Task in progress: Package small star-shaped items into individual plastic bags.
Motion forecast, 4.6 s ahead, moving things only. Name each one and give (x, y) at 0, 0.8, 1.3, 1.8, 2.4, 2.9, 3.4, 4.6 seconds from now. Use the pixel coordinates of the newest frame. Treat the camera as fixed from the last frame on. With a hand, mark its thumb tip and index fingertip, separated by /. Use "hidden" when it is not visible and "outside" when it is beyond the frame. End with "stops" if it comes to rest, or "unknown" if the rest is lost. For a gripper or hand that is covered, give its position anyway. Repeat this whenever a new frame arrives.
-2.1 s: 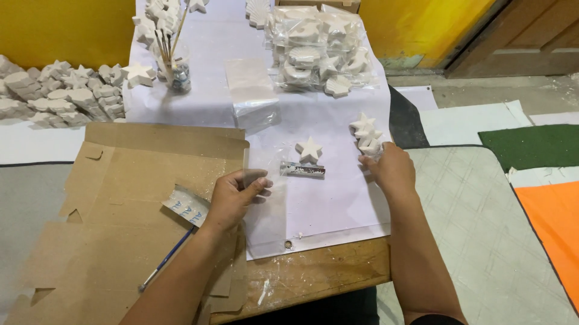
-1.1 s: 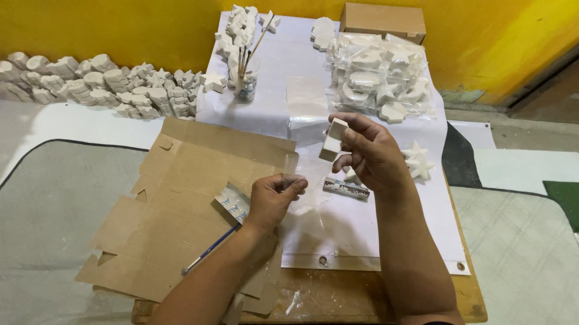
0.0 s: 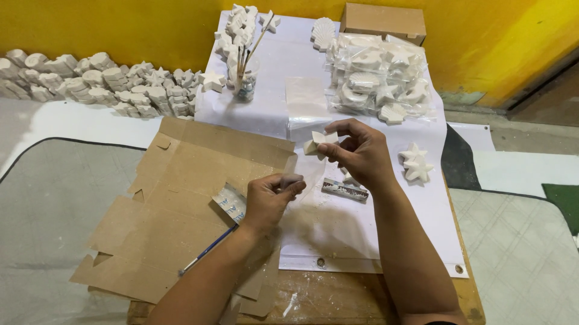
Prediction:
white plaster star: (321, 143) (310, 171) (306, 176) (305, 185) (293, 171) (297, 174) (293, 174) (291, 169)
clear plastic bag: (305, 190) (305, 204) (304, 209) (301, 215) (299, 211) (293, 217) (294, 216) (294, 207)
left hand: (305, 184)/(302, 179) (304, 174)/(316, 177) (290, 166)/(307, 170) (282, 166)/(296, 166) (270, 157)/(286, 153) (295, 172)/(291, 154) (293, 173)/(281, 149) (293, 167)/(293, 166)
right hand: (319, 148)/(327, 132) (305, 164)/(315, 151) (305, 159)/(310, 156) (302, 169)/(304, 166) (305, 172)/(304, 164) (308, 167)/(315, 169) (303, 166)/(309, 158) (302, 171)/(304, 165)

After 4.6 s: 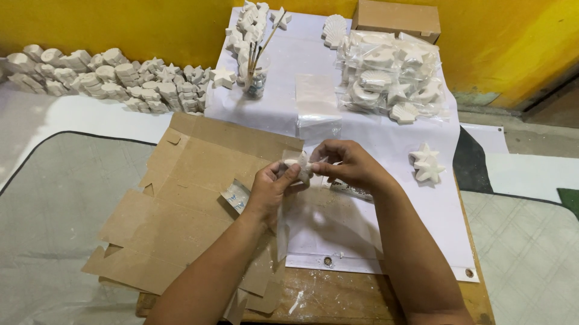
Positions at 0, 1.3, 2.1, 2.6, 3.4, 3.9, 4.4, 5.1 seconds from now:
white plaster star: (299, 168) (303, 171) (293, 180) (304, 184) (310, 181) (315, 186) (325, 192) (319, 200)
clear plastic bag: (301, 206) (301, 201) (288, 205) (303, 181) (312, 163) (324, 164) (335, 171) (331, 174)
left hand: (301, 166)/(302, 164) (296, 161)/(294, 153) (273, 154)/(282, 165) (274, 159)/(278, 146) (319, 182)/(310, 160) (329, 197)/(317, 189) (329, 209)/(322, 192) (319, 182)/(324, 186)
right hand: (311, 170)/(313, 164) (302, 161)/(310, 159) (291, 175)/(297, 165) (307, 158)/(307, 159) (307, 160)/(315, 151) (323, 146)/(363, 103) (340, 143)/(342, 154) (341, 177)/(347, 168)

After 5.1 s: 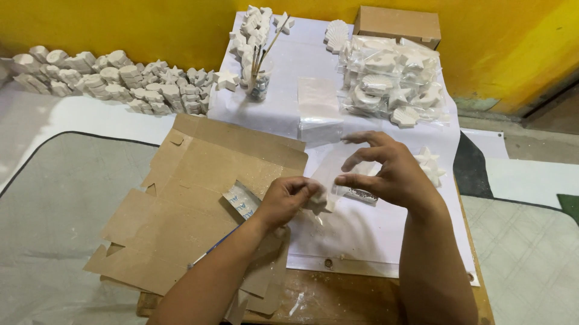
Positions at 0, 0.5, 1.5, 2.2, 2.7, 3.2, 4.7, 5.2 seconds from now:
white plaster star: (318, 201) (325, 189) (313, 195) (309, 204) (305, 204) (308, 192) (285, 181) (286, 180)
clear plastic bag: (330, 176) (322, 167) (322, 172) (311, 188) (307, 193) (297, 174) (284, 166) (285, 165)
left hand: (318, 184)/(323, 188) (323, 194)/(309, 176) (310, 175)/(307, 168) (308, 178)/(307, 176) (287, 171)/(283, 167) (316, 173)/(312, 178) (273, 149)/(274, 152) (276, 150)/(274, 151)
right hand: (340, 179)/(346, 170) (330, 164)/(332, 159) (337, 162)/(355, 173) (322, 191)/(336, 186) (328, 195)/(343, 195) (334, 168)/(345, 131) (308, 152)/(296, 163) (304, 158)/(303, 152)

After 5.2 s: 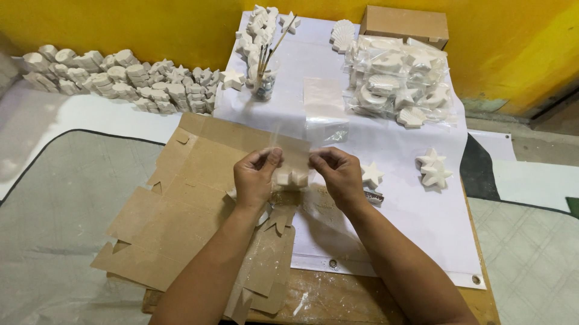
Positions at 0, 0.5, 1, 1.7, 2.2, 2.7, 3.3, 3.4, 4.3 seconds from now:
left hand: (281, 149)/(280, 150) (273, 151)/(256, 136) (286, 152)/(277, 141) (291, 162)/(283, 155) (290, 159)/(286, 157) (286, 158)/(281, 148) (285, 161)/(281, 143) (286, 159)/(277, 140) (287, 150)/(290, 157)
right hand: (309, 157)/(308, 151) (312, 160)/(319, 137) (309, 162)/(311, 148) (308, 167)/(311, 156) (306, 165)/(312, 156) (313, 170)/(319, 149) (311, 167)/(313, 163) (310, 168)/(311, 162) (309, 162)/(308, 163)

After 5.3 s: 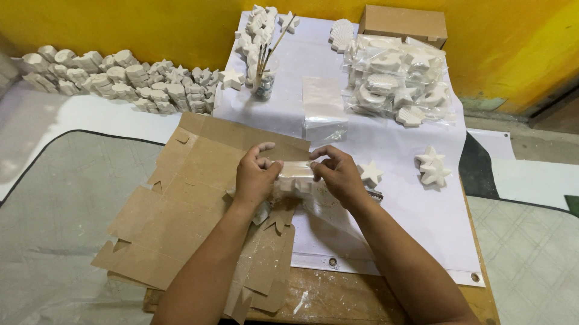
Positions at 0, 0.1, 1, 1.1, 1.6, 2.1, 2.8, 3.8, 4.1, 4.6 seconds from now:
white plaster star: (294, 184) (294, 185) (294, 179) (294, 179) (295, 178) (300, 174) (298, 181) stops
left hand: (280, 165)/(274, 148) (278, 165)/(274, 152) (282, 175)/(279, 164) (285, 174)/(281, 167) (286, 166)/(283, 163) (284, 155)/(281, 153) (293, 152)/(296, 162) (291, 155)/(295, 168) (291, 155)/(296, 166) (295, 153)/(298, 160)
right hand: (313, 166)/(309, 156) (314, 168)/(308, 163) (307, 181)/(308, 163) (307, 178)/(310, 165) (309, 167)/(309, 165) (318, 150)/(313, 156) (316, 154)/(312, 160) (298, 165)/(303, 155) (302, 161)/(303, 161) (307, 158)/(308, 160)

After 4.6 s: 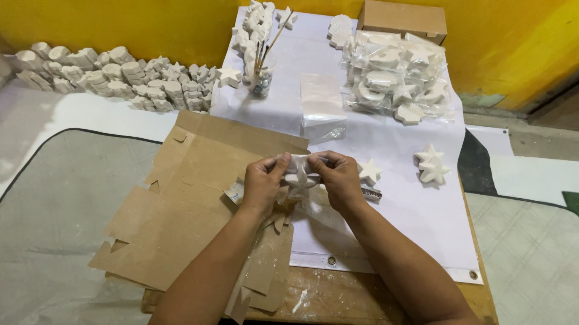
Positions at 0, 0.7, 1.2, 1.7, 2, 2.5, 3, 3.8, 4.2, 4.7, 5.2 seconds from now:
white plaster star: (300, 181) (294, 178) (299, 178) (301, 180) (309, 173) (379, 70) (373, 56) hidden hidden hidden hidden
clear plastic bag: (299, 175) (294, 173) (298, 173) (300, 174) (305, 168) (378, 65) (375, 50) (376, 51) (383, 47) stops
clear plastic bag: hidden hidden hidden hidden hidden hidden hidden hidden (318, 95) (320, 100) (316, 147)
left hand: (294, 151)/(297, 158) (282, 150)/(286, 156) (285, 151)/(285, 155) (284, 152)/(285, 158) (285, 149)/(287, 157) (280, 147)/(281, 151) (281, 151)/(284, 152) (284, 148)/(285, 150) (287, 148)/(287, 152) (286, 150)/(286, 153) (294, 157)/(281, 134)
right hand: (306, 156)/(307, 158) (302, 159)/(301, 159) (310, 157)/(306, 159) (311, 155)/(307, 160) (320, 147)/(315, 152) (401, 45)/(397, 50) (404, 28)/(408, 44) (369, 32)/(379, 43) (326, 132)/(323, 111) (333, 121)/(328, 114) (325, 158)/(321, 141)

